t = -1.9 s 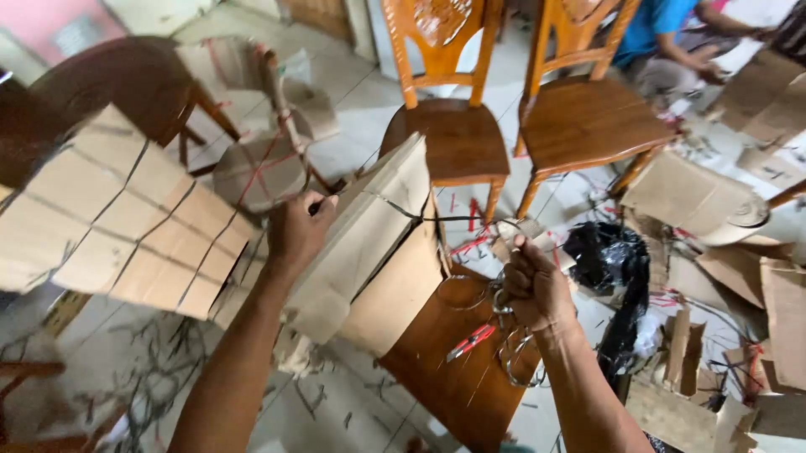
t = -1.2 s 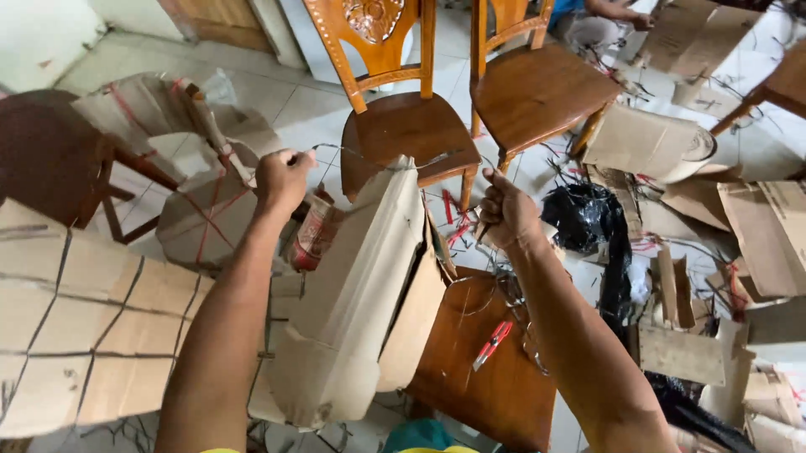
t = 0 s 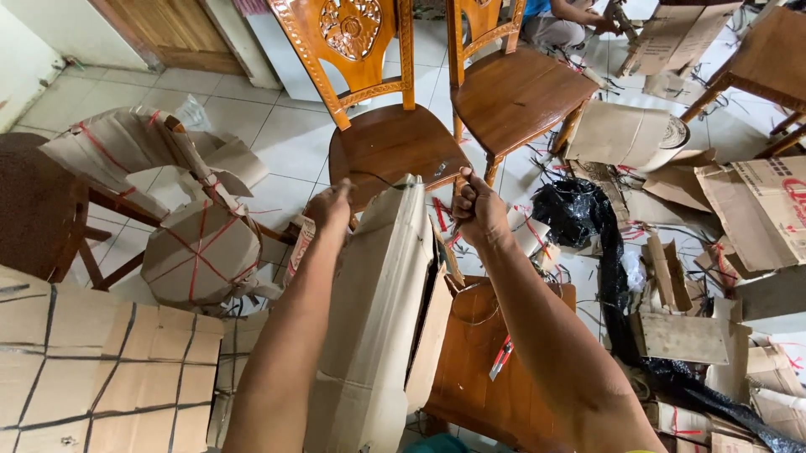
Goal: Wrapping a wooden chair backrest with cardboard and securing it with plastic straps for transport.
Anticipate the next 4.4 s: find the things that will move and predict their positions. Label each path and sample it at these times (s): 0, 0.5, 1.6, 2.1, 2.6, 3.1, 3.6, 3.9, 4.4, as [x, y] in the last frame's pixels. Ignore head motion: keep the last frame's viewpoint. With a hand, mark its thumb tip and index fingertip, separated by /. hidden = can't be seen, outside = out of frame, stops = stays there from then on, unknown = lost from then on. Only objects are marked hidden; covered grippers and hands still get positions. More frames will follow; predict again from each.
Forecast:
black plastic strap: [401, 186] [446, 235] [390, 352] [385, 388] [371, 412] [374, 414] [368, 431] [363, 436] [370, 429]
left hand: [347, 182]/[351, 197] [360, 232]/[357, 248] [375, 409]/[371, 404] [358, 390]/[358, 374] [349, 438]/[339, 428] outside/[346, 433] outside/[332, 452] outside [342, 438]/[339, 435]
right hand: [475, 173]/[465, 168] [488, 236]/[476, 233] outside outside/[370, 450] outside [363, 448]/[365, 449] outside outside [348, 447]/outside

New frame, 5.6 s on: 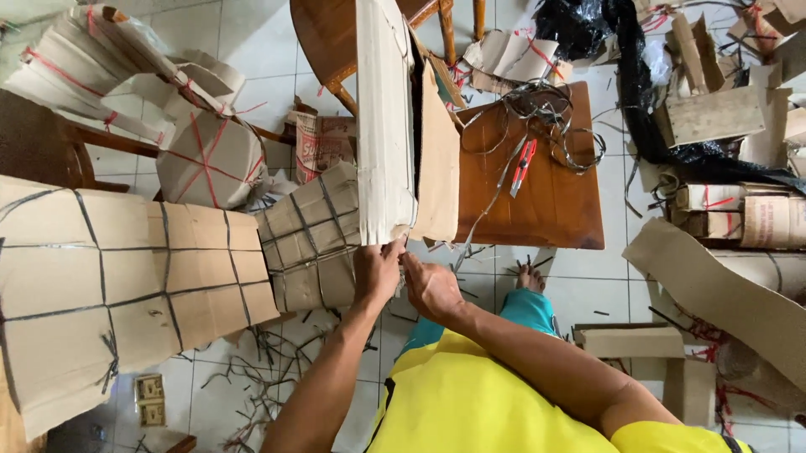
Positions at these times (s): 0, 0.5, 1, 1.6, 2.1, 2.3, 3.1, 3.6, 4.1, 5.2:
black plastic strap: [408, 235] [409, 242] [405, 252] [414, 225] [417, 225] [412, 226] [414, 224] [418, 222] [438, 225] [446, 245]
left hand: [402, 237]/[398, 251] [408, 243]/[410, 246] [406, 243]/[412, 252] [403, 247]/[412, 254] [409, 247]/[419, 256] [410, 247]/[420, 258] [406, 246]/[418, 262] [399, 231]/[385, 221] [426, 226]/[422, 177] [410, 211]/[427, 205]
right hand: [419, 274]/[409, 260] [418, 291]/[402, 272] [409, 299]/[408, 299] [400, 244]/[403, 241] [418, 227]/[428, 235] [414, 234]/[419, 241] [411, 235]/[410, 238] [419, 231]/[418, 239] [427, 231]/[426, 241] [417, 253]/[411, 259]

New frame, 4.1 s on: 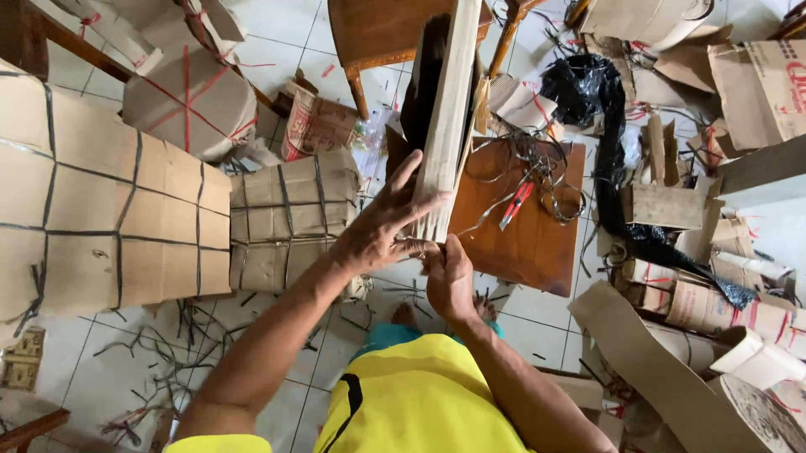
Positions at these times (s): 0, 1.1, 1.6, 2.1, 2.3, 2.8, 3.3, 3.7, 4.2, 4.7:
black plastic strap: [442, 242] [449, 263] [433, 250] [438, 253] [437, 262] [441, 268] [439, 267] [435, 266] [429, 255] [435, 253]
left hand: [438, 240]/[450, 193] [416, 224]/[438, 221] [435, 235]/[413, 242] [442, 246]/[449, 268] [440, 249]/[443, 271] [436, 242]/[439, 262] [427, 262]/[431, 263] [430, 291]/[438, 293] [424, 307]/[430, 305] [417, 242]/[392, 192]
right hand: [431, 246]/[428, 255] [419, 265]/[413, 270] [431, 264]/[424, 274] [433, 277]/[426, 283] [435, 284]/[438, 290] [467, 283]/[461, 298] [455, 282]/[448, 285] [435, 259]/[440, 257] [430, 251]/[418, 269] [440, 252]/[429, 272]

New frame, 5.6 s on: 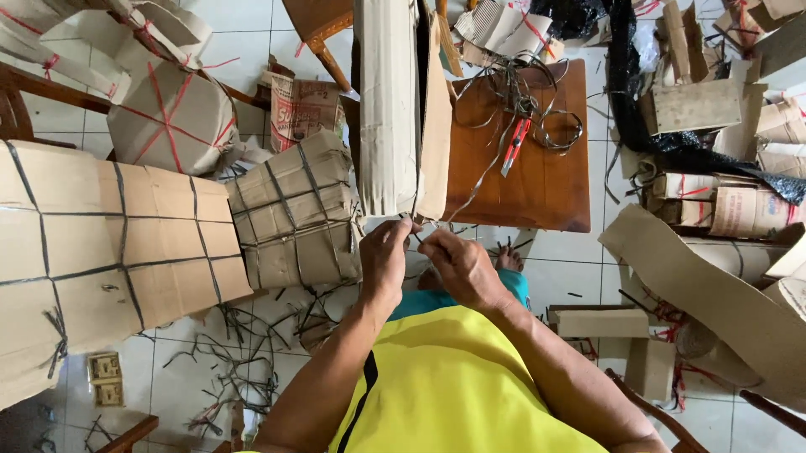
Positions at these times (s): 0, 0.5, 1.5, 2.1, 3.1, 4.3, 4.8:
black plastic strap: [416, 226] [410, 224] [413, 215] [414, 218] [410, 205] [434, 186] [429, 183]
left hand: [410, 221]/[418, 231] [411, 226]/[407, 234] [417, 221]/[423, 225] [419, 221]/[429, 228] [382, 216]/[383, 222] [422, 157]/[391, 145] [361, 188]/[367, 203]
right hand: [429, 249]/[421, 251] [421, 214]/[420, 219] [425, 211]/[421, 223] [422, 208]/[418, 216] [459, 163]/[449, 194] [463, 162]/[466, 194] [458, 145]/[465, 177]

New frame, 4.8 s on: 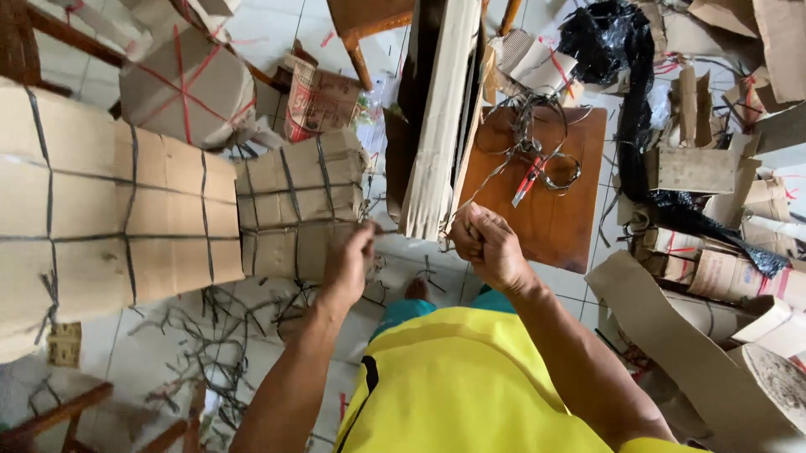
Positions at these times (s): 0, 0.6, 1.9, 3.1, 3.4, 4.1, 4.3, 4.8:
black plastic strap: [443, 232] [466, 189] [474, 213] [462, 216] [457, 215] [452, 214] stops
left hand: [376, 224]/[379, 238] [358, 188]/[361, 203] [453, 230]/[446, 250] [469, 235]/[472, 221] [467, 223]/[484, 237] [460, 222]/[462, 247] [460, 223]/[459, 246] [458, 228]/[460, 238]
right hand: [477, 203]/[480, 234] [482, 162]/[502, 188] [489, 151]/[520, 167] [481, 240]/[482, 243] [482, 218]/[466, 217] [484, 217]/[462, 210] [484, 216]/[462, 208] [475, 219]/[463, 216]

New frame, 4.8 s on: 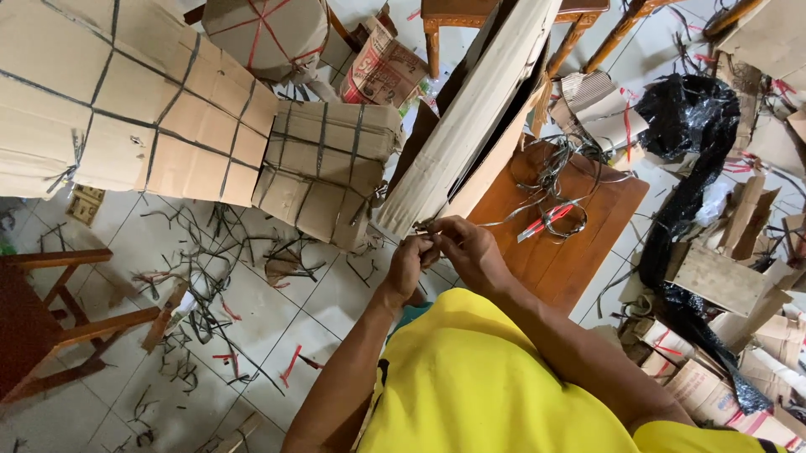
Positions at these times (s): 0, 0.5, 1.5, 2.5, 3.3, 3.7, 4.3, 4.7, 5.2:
black plastic strap: [424, 226] [424, 229] [421, 227] [424, 233] [427, 231] [409, 235] [427, 208] [427, 201] [429, 201]
left hand: [431, 242]/[428, 252] [425, 245]/[425, 265] [420, 239]/[415, 259] [412, 236]/[413, 246] [424, 223]/[403, 215] [398, 265]/[398, 259] [423, 220]/[435, 228] [429, 221]/[443, 229] [430, 215]/[445, 224]
right hand: [441, 239]/[431, 233] [442, 240]/[431, 228] [438, 242]/[435, 241] [463, 203]/[459, 204] [460, 217]/[453, 218] [449, 244]/[445, 249] [547, 253]/[550, 247] [547, 224]/[545, 213] [550, 226]/[549, 220]

